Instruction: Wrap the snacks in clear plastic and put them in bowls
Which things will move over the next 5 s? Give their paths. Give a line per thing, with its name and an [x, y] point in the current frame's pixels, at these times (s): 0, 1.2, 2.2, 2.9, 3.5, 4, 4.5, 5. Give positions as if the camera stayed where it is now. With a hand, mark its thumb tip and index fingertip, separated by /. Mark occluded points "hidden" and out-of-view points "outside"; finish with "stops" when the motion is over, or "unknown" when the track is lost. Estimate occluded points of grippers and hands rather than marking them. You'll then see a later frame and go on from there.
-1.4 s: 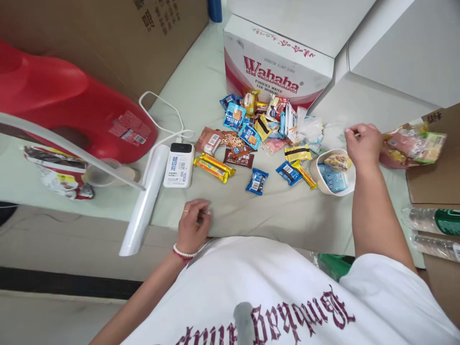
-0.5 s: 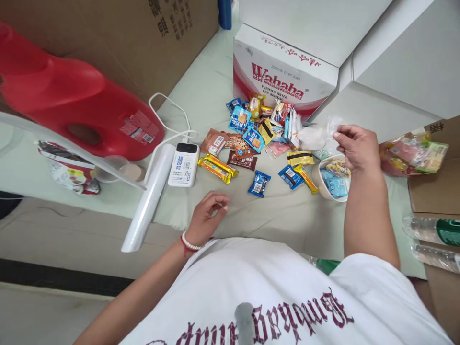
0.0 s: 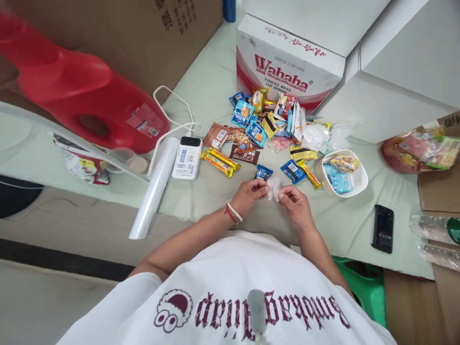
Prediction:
clear plastic wrap sheet: [273, 190] [241, 187] [264, 196] [296, 185] [274, 173] [254, 189] [238, 206] [271, 185]
left hand: [273, 187]/[267, 189] [235, 183]/[231, 188] [255, 194]/[255, 159] [269, 196]/[268, 178] [266, 168]/[261, 176] [240, 158]/[241, 174] [214, 177]/[209, 180] [241, 195]/[241, 185]
right hand: [279, 194]/[281, 197] [262, 189]/[263, 191] [284, 195]/[284, 195] [318, 198]/[317, 201] [315, 186]/[310, 179] [279, 176]/[279, 182] [282, 192]/[285, 193] [287, 194]/[290, 197]

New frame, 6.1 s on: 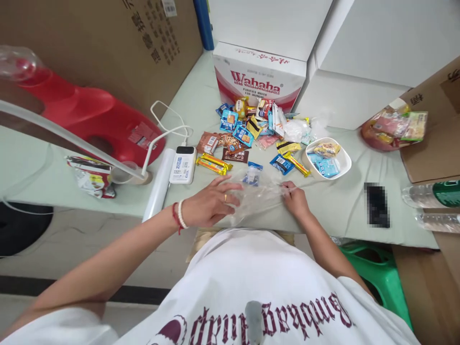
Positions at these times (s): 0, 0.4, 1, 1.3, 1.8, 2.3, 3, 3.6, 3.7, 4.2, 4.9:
clear plastic wrap sheet: [257, 199] [246, 204] [258, 202] [255, 200] [254, 214] [250, 210] [246, 205] [247, 193] [248, 192] [236, 192] [256, 192]
light blue snack packet: hidden hidden hidden [259, 133] [242, 202] [247, 199] [242, 192] [242, 192] [242, 192] [239, 191] [251, 191]
left hand: [227, 211]/[231, 221] [209, 197]/[219, 207] [229, 199]/[235, 194] [235, 202]/[233, 184] [236, 212]/[232, 193] [226, 205]/[222, 191] [219, 234]/[227, 219] [222, 187]/[212, 173] [228, 189]/[214, 170] [219, 186]/[220, 186] [252, 187]/[245, 174]
right hand: [283, 188]/[280, 189] [279, 182]/[277, 183] [267, 140]/[265, 135] [262, 134]/[264, 126] [251, 193]/[258, 200] [251, 191]/[252, 197] [272, 219]/[266, 221] [257, 167]/[253, 157] [248, 169]/[236, 153] [253, 202]/[246, 204] [270, 192]/[274, 187]

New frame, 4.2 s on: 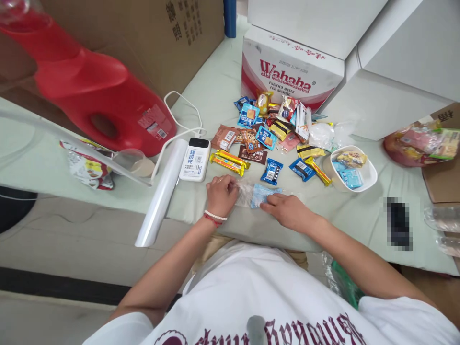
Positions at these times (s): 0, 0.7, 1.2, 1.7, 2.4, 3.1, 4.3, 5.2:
clear plastic wrap sheet: [256, 196] [277, 197] [290, 201] [324, 186] [361, 169] [367, 174] stops
light blue snack packet: [263, 196] [274, 197] [291, 201] [327, 185] [361, 169] [367, 174] stops
clear plastic wrap sheet: hidden hidden hidden [321, 133] [321, 133] [314, 163] [280, 199] [282, 207]
left hand: [234, 187]/[235, 186] [270, 191]/[264, 176] [287, 218]/[295, 197] [245, 206]/[251, 196] [228, 206]/[235, 205] [249, 202]/[251, 200] [251, 197]/[250, 200] [271, 187]/[269, 194]
right hand: [272, 209]/[263, 210] [290, 198]/[293, 193] [288, 201]/[283, 195] unknown

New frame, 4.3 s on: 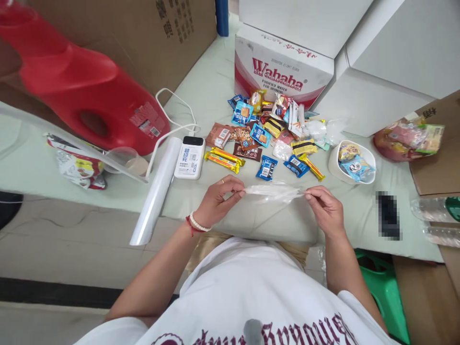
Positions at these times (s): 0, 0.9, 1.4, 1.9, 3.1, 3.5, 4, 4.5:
clear plastic wrap sheet: [275, 194] [276, 202] [278, 200] [280, 216] [280, 206] [276, 209] [272, 206] [272, 205]
dark brown chocolate snack packet: [247, 151] [247, 151] [247, 151] [247, 151] [247, 151] [246, 151] [279, 139] [276, 130]
left hand: [246, 192]/[245, 196] [266, 182]/[264, 189] [245, 182]/[246, 194] unknown
right hand: [305, 197]/[303, 196] [299, 190]/[295, 193] [293, 184]/[294, 191] [292, 192]/[288, 198] [310, 201]/[311, 206] [257, 158]/[256, 149] [276, 148]/[280, 145] [272, 136]/[277, 132]

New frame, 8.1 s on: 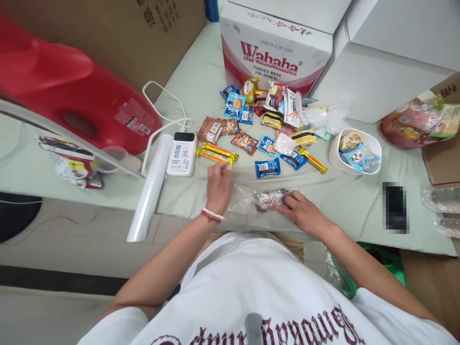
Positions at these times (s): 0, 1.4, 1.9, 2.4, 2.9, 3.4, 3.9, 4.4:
clear plastic wrap sheet: [259, 200] [295, 189] [349, 148] [348, 146] stops
dark brown chocolate snack packet: [271, 199] [295, 189] [349, 148] [348, 146] stops
clear plastic wrap sheet: [316, 118] [316, 118] [316, 118] [308, 119] [282, 143] [279, 173] [268, 171] [272, 183]
left hand: [235, 176]/[234, 173] [288, 183]/[287, 182] [246, 184]/[242, 187] [227, 192]/[224, 198] [252, 171]/[248, 170] [263, 163]/[261, 168] [256, 164]/[254, 171] [241, 178]/[235, 193]
right hand: [285, 210]/[269, 205] [285, 200]/[284, 182] [350, 144]/[350, 136] [311, 109]/[310, 106] [281, 145]/[283, 146] [297, 166]/[296, 168] [276, 169]/[278, 158] [296, 161]/[296, 160]

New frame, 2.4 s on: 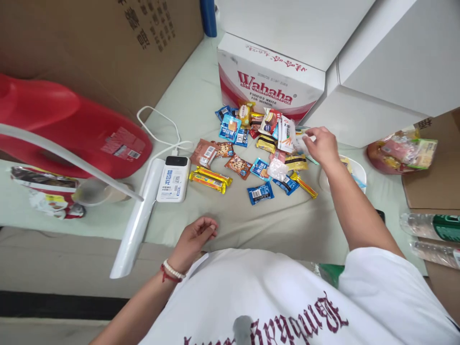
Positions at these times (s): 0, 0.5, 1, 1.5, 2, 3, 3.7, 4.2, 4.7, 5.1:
clear plastic wrap sheet: [302, 144] [276, 171] [273, 201] [262, 200] [265, 215] [278, 198] [267, 202] [246, 231] [254, 221] [265, 216]
left hand: [220, 224]/[217, 227] [246, 207]/[242, 202] [257, 197]/[255, 198] [250, 199]/[248, 202] [235, 213]/[229, 225] [276, 213]/[276, 180] [266, 206]/[265, 200] [214, 233]/[207, 234] [232, 222]/[240, 216] [229, 237]/[239, 204]
right hand: [305, 138]/[304, 134] [275, 179]/[277, 177] [290, 198]/[289, 197] [270, 201]/[272, 189] [289, 198]/[289, 196] [289, 195]/[291, 190] [271, 198]/[271, 198] [272, 213]/[272, 213] [267, 196]/[268, 197] [294, 198]/[296, 200]

